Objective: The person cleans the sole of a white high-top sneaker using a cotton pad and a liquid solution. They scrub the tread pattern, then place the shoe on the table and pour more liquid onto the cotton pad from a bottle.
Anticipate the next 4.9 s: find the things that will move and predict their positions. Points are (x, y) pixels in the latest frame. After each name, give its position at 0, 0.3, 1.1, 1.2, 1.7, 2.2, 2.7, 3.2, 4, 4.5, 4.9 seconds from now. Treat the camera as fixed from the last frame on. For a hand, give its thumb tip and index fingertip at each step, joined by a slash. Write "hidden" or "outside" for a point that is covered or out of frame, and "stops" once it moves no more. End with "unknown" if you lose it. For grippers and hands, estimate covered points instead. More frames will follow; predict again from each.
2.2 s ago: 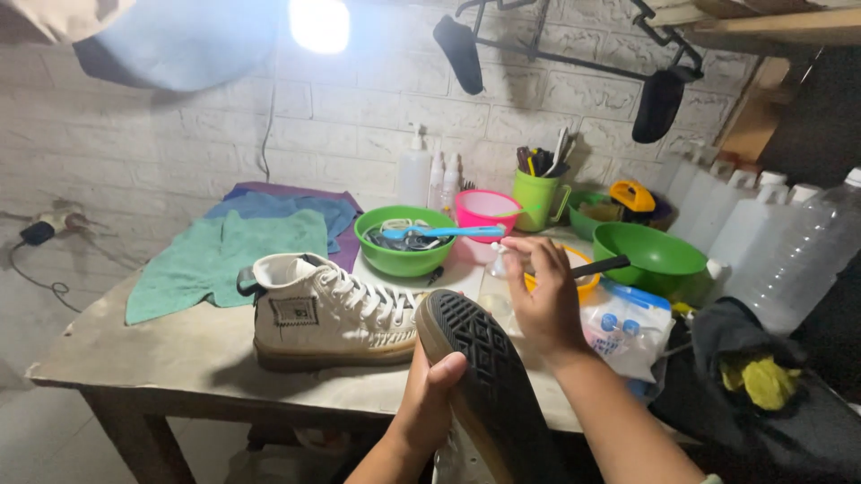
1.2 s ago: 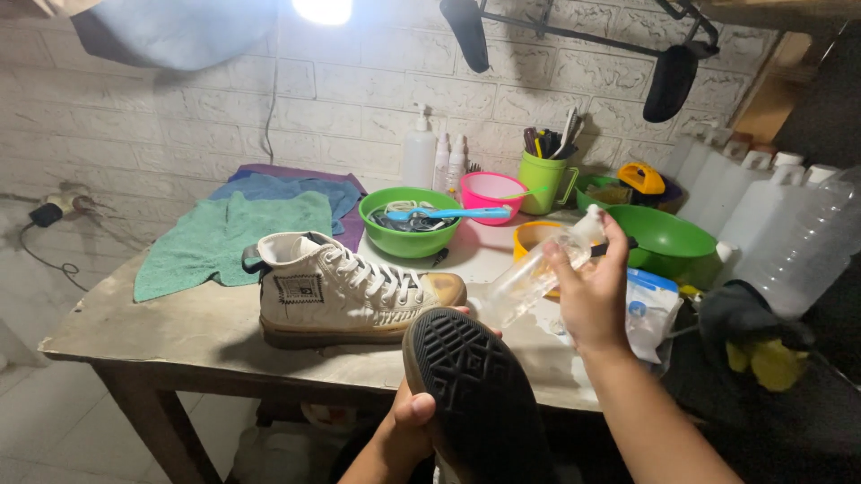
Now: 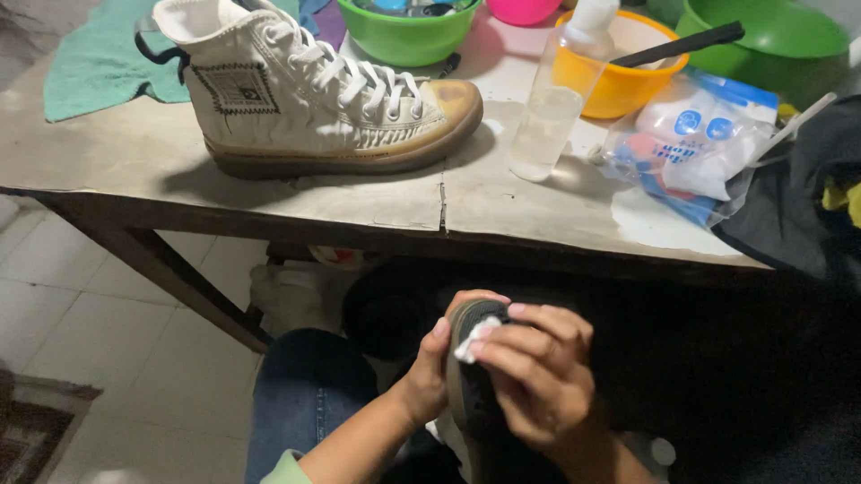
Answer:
white high-top sneaker with black tread: (478, 403) (470, 415) (471, 419) (469, 429) (467, 418) (483, 410) (474, 412) (457, 411) (479, 415) (468, 431) (466, 425)
small white cotton pad: (475, 340) (466, 349) (470, 341) (459, 374) (458, 381) (495, 339) (471, 347) (449, 368) (480, 320) (431, 339) (434, 342)
left hand: (441, 328)/(499, 311) (440, 336)/(497, 320) (446, 344)/(499, 326) (445, 334)/(497, 324) (437, 322)/(490, 315) (432, 326)/(486, 318) (421, 327)/(474, 320) (419, 323)/(474, 316) (416, 328)/(469, 321) (429, 322)/(480, 316) (424, 322)/(471, 313)
right hand: (491, 358)/(477, 346) (479, 382)/(467, 357) (484, 385)/(471, 352) (471, 400)/(456, 391) (466, 412)/(453, 389) (509, 354)/(502, 341) (485, 368)/(475, 350) (462, 404)/(446, 378) (495, 327)/(487, 323) (447, 363)/(434, 343) (450, 365)/(438, 349)

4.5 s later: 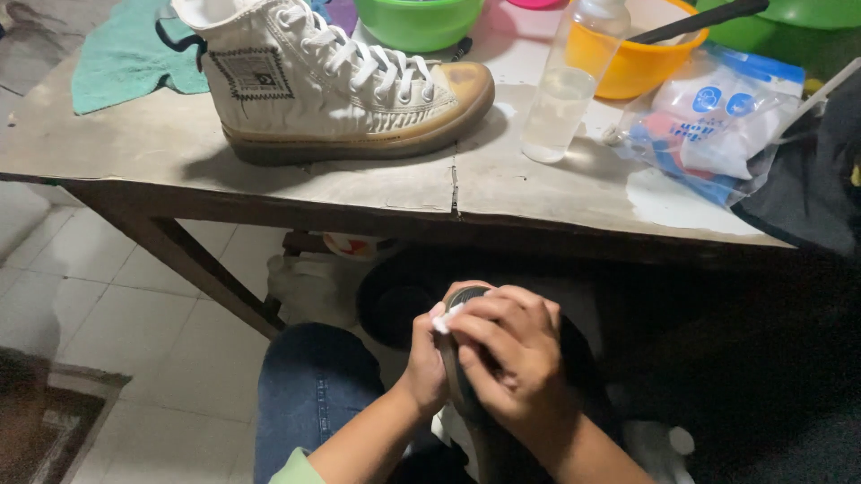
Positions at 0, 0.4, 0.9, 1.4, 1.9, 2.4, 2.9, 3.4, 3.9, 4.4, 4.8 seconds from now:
white high-top sneaker with black tread: (482, 410) (480, 404) (485, 397) (477, 399) (477, 389) (471, 392) (467, 381) (451, 380) (450, 383) (450, 385) (440, 385)
small white cotton pad: (445, 319) (448, 321) (482, 332) (465, 343) (485, 357) (483, 361) (494, 359) (469, 358) (450, 362) (442, 352) (431, 372)
left hand: (443, 304)/(494, 298) (438, 304)/(485, 295) (428, 304)/(483, 301) (429, 303)/(483, 299) (422, 300)/(479, 299) (416, 298)/(468, 310) (416, 295)/(466, 272) (395, 278)/(457, 296) (398, 269)/(467, 289) (403, 270)/(448, 309) (385, 275)/(459, 298)
right hand: (461, 342)/(448, 322) (464, 344)/(452, 328) (492, 357)/(484, 338) (474, 372)/(463, 349) (499, 375)/(486, 363) (492, 380)/(483, 364) (500, 372)/(494, 363) (481, 375)/(470, 361) (464, 377)/(453, 367) (452, 370)/(445, 355) (438, 387)/(433, 378)

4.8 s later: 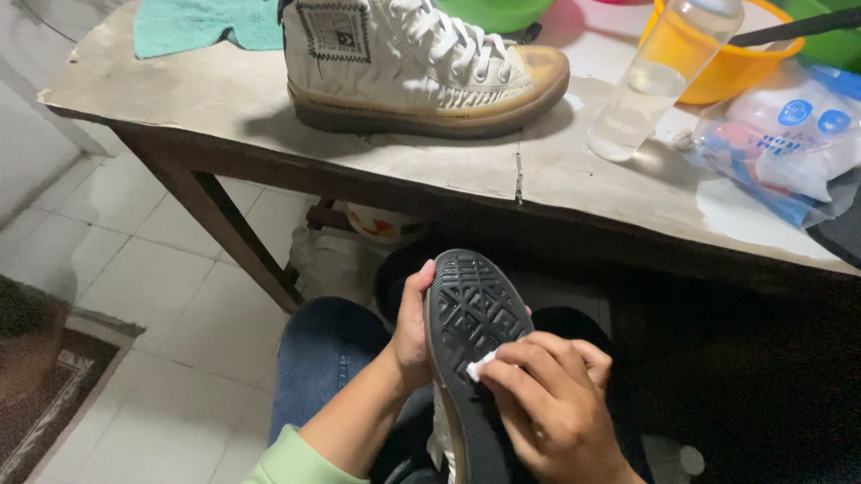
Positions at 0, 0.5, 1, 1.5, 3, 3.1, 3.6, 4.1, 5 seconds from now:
small white cotton pad: (480, 366) (477, 360) (474, 348) (484, 335) (527, 332) (525, 366) (520, 396) (501, 399) (492, 425)
left hand: (432, 261)/(506, 293) (430, 259)/(504, 287) (446, 261)/(494, 294) (449, 260)/(488, 302) (429, 264)/(481, 306) (429, 265)/(479, 306) (438, 269)/(479, 313) (451, 267)/(490, 312) (447, 271)/(484, 314)
right hand: (487, 382)/(483, 372) (488, 376)/(478, 364) (490, 357)/(476, 352) (491, 348)/(484, 339) (538, 346)/(534, 336) (539, 387)/(531, 366) (533, 413)/(524, 402) (512, 408)/(507, 404) (510, 438)/(495, 428)

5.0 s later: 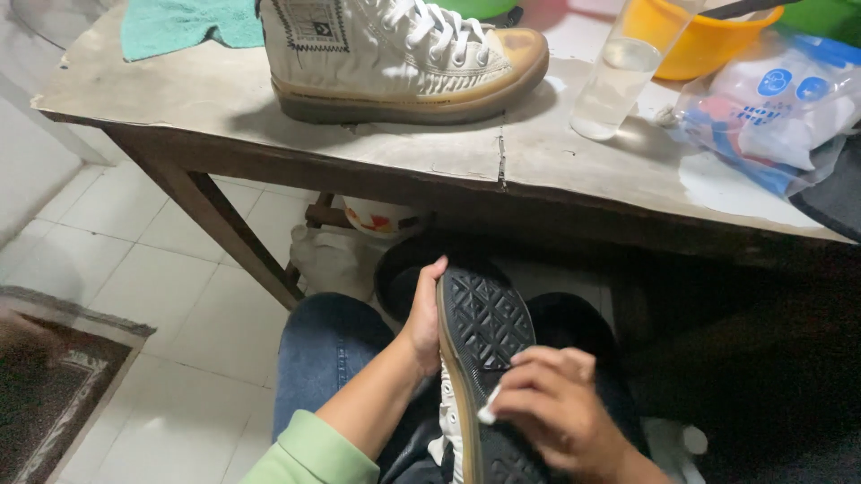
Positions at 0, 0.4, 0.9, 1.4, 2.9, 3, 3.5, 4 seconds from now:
small white cotton pad: (488, 407) (484, 402) (487, 382) (470, 424) (514, 421) (500, 446) (497, 453) (507, 420)
left hand: (442, 260)/(479, 301) (442, 257)/(481, 299) (442, 259)/(482, 303) (437, 260)/(475, 305) (412, 269)/(457, 298) (412, 267)/(452, 302) (422, 268)/(472, 298) (424, 271)/(481, 297)
right hand: (507, 419)/(491, 410) (502, 413)/(486, 403) (499, 384)/(491, 380) (480, 433)/(476, 431) (529, 448)/(517, 423) (515, 473)/(503, 454) (510, 474)/(499, 461) (526, 444)/(510, 421)

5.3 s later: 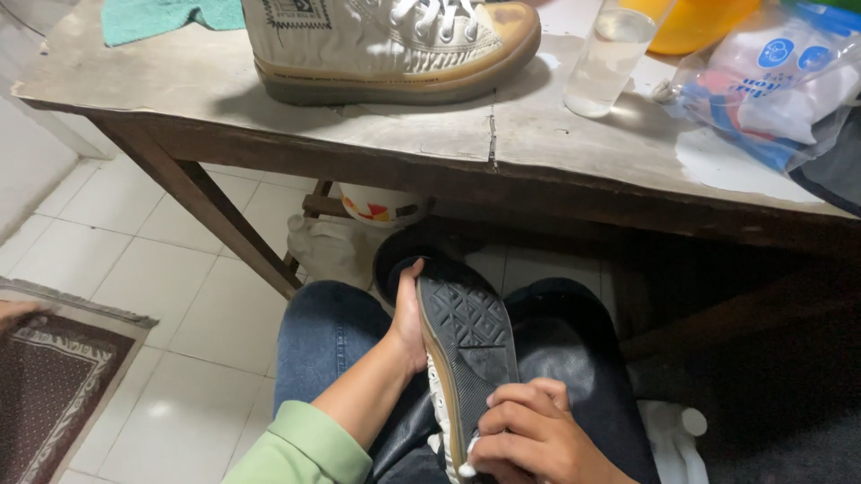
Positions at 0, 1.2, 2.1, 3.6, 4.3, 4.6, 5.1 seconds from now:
white high-top sneaker with black tread: (470, 370) (468, 371) (468, 368) (469, 373) (475, 369) (468, 367) (451, 333)
small white cotton pad: (468, 465) (501, 464) (495, 462) (540, 468) (530, 382) (542, 462) (637, 414)
left hand: (419, 261)/(460, 289) (415, 267)/(465, 288) (417, 261)/(461, 289) (408, 259)/(462, 279) (405, 248)/(473, 264) (398, 246)/(472, 260) (358, 225)/(412, 233)
right hand: (474, 456)/(478, 465) outside (500, 445)/(498, 450) (588, 458)/(543, 482) (550, 410)/(532, 387) (574, 439)/(572, 441) (646, 418)/(643, 416)

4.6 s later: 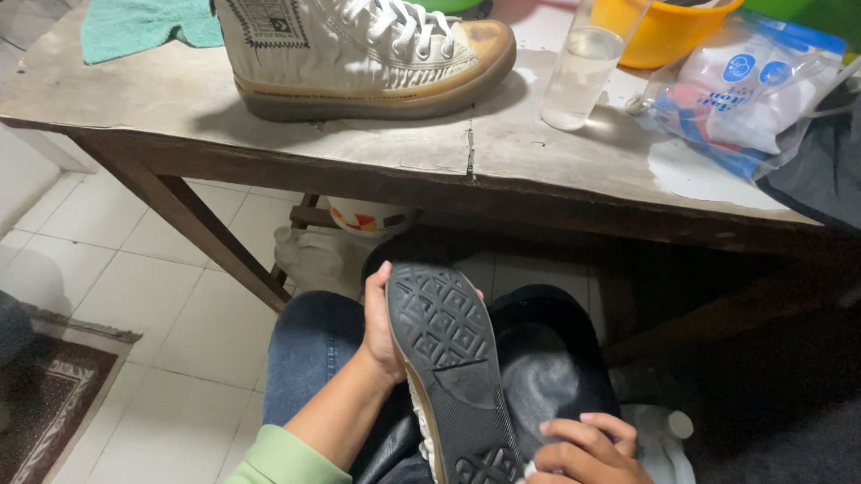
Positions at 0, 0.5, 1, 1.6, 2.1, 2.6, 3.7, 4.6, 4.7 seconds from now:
white high-top sneaker with black tread: (453, 376) (434, 343) (447, 360) (460, 359) (469, 362) (475, 364) (468, 354) (461, 358) (457, 359)
small white cotton pad: (529, 471) (617, 419) (492, 430) (491, 415) (463, 445) (456, 444) (464, 368) (491, 322) (490, 336)
left hand: (382, 257)/(456, 269) (341, 237)/(394, 244) (379, 238)/(444, 256) (401, 246)/(452, 278) (411, 245)/(459, 280) (425, 244)/(474, 282) (417, 248)/(466, 281) (402, 253)/(443, 275) (398, 254)/(444, 283)
right hand: (559, 446)/(558, 448) (625, 424)/(623, 421) (513, 454)/(489, 439) (501, 428)/(489, 420) (485, 458)/(471, 446) (468, 431)/(472, 431) (453, 390)/(452, 378) (505, 344)/(497, 330) (494, 349)/(490, 341)

